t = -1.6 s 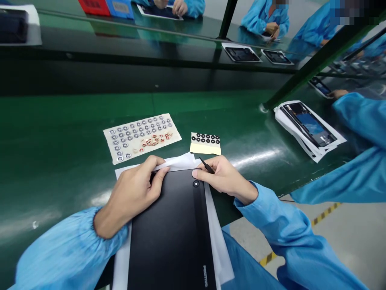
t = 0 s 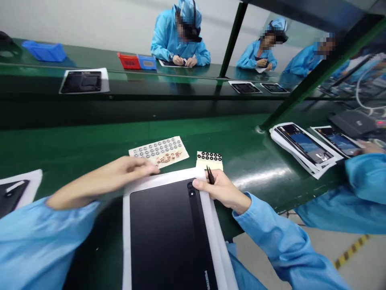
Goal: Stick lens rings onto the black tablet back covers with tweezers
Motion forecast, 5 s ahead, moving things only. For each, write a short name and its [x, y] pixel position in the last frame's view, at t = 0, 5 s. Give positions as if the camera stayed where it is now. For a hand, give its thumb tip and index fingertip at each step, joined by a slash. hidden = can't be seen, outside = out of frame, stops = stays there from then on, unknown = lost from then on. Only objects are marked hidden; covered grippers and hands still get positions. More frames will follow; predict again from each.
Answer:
black tweezers: [210, 175] [322, 166]
left hand: [174, 170]/[167, 174] [156, 208]/[160, 197]
right hand: [193, 185]/[198, 188] [336, 180]/[335, 179]

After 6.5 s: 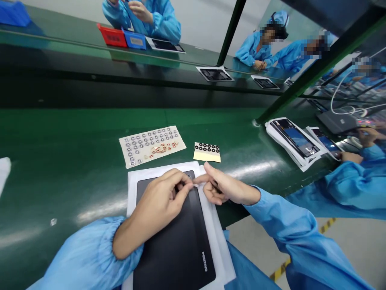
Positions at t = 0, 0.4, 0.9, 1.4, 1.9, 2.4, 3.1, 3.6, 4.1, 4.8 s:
black tablet back cover with white liner: [172, 235] [172, 235] [172, 235] [176, 234] [177, 235] [178, 219] hidden hidden hidden hidden
small white sticker: [194, 184] [192, 183] [191, 183] [192, 183] [202, 180] [205, 172] hidden hidden hidden hidden
left hand: [190, 183]/[189, 188] [195, 180]/[187, 187] [174, 176]/[159, 181] [139, 179]/[133, 177] [146, 177]/[150, 163] [151, 176]/[153, 170] unknown
right hand: [207, 161]/[191, 187] [216, 149]/[199, 161] [212, 164]/[203, 169] [199, 168]/[201, 170] [209, 167]/[210, 157] [210, 175]/[209, 175] unknown

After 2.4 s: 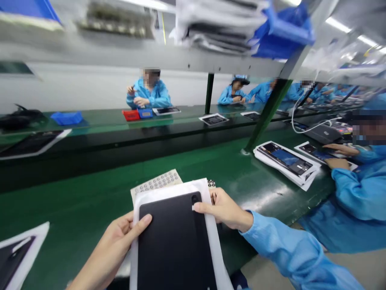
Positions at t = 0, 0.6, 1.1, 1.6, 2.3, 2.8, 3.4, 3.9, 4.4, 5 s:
black tweezers: hidden hidden hidden hidden [195, 220] [193, 214] [193, 212] [194, 214] [209, 204] [210, 200]
small yellow sheet of black lens rings: [211, 184] [211, 184] [211, 184] [211, 184] [211, 184] [211, 184] [211, 184] [211, 184] [211, 184] [204, 189]
left hand: [153, 217]/[156, 213] outside [158, 166]/[161, 163] [176, 225]/[179, 223] [182, 217]/[186, 219] [186, 222]/[188, 218] [184, 213]/[188, 216] [187, 216]/[191, 215] [151, 198]/[155, 201] [203, 189]/[200, 189]
right hand: [197, 209]/[201, 210] [275, 22]/[256, 32] unknown

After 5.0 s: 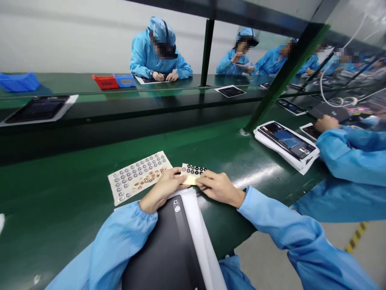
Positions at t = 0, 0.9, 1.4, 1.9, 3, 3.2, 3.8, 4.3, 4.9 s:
black tablet back cover with white liner: [164, 254] [164, 254] [164, 254] [164, 254] [164, 254] [164, 254] [164, 254] [164, 254] [164, 273]
black tweezers: [200, 186] [184, 226] [165, 210] [117, 192] [179, 224] [182, 221] [187, 197] [190, 193] [187, 186]
left hand: [193, 174]/[190, 173] [156, 208]/[155, 200] [112, 200]/[119, 188] [118, 200]/[124, 198] [159, 199]/[160, 201] [158, 199]/[160, 201] [158, 200]/[161, 200] [161, 202]/[163, 202] [160, 201]/[163, 199]
right hand: [202, 182]/[196, 181] [188, 211]/[179, 211] [165, 210]/[166, 213] [123, 193]/[126, 189] [185, 211]/[172, 203] [188, 209]/[175, 206] [182, 200]/[177, 193] [187, 198]/[192, 198] [169, 201]/[175, 200]

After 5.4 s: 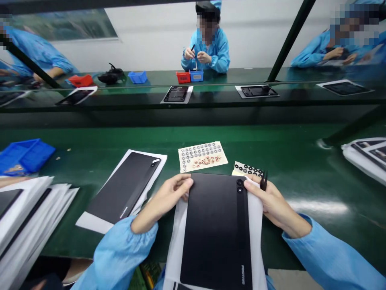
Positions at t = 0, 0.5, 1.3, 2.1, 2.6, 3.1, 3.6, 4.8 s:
black tablet back cover with white liner: [124, 186] [129, 188] [172, 224] [195, 243] [193, 242] [193, 243] [193, 244] [203, 236]
black tweezers: [264, 181] [258, 181] [267, 183] [245, 208] [239, 213] [239, 209] [265, 210] [270, 203]
small white sticker: [156, 161] [156, 162] [226, 183] [234, 210] [233, 207] [233, 201] [247, 197] [259, 190]
left hand: [190, 179]/[192, 178] [119, 165]/[116, 171] [156, 198]/[156, 172] [185, 225]/[184, 205] [183, 223]/[181, 208] [184, 222]/[179, 209] [174, 228]/[171, 208] [183, 218]/[175, 199]
right hand: [244, 182]/[239, 184] [246, 182]/[247, 176] [241, 175]/[228, 172] [254, 218]/[248, 204] [251, 225]/[242, 211] [250, 223]/[242, 213] [264, 214]/[260, 202] [270, 205]/[267, 194]

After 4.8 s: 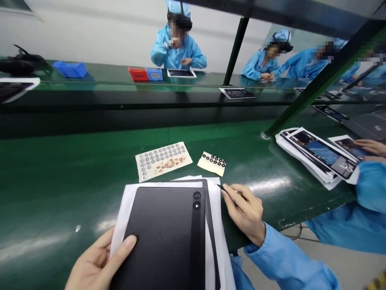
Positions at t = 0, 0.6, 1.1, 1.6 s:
black tablet back cover with white liner: [162, 248] [159, 241] [157, 240] hidden
black tweezers: [228, 192] [221, 198] [199, 204] [203, 207]
small white sticker: [215, 183] [206, 192] [191, 202] hidden
left hand: [137, 236]/[132, 214] [141, 243]/[141, 224] [142, 241]/[141, 223] unknown
right hand: [228, 193]/[224, 185] [222, 200]/[215, 192] [213, 215]/[203, 206] [206, 215]/[200, 206]

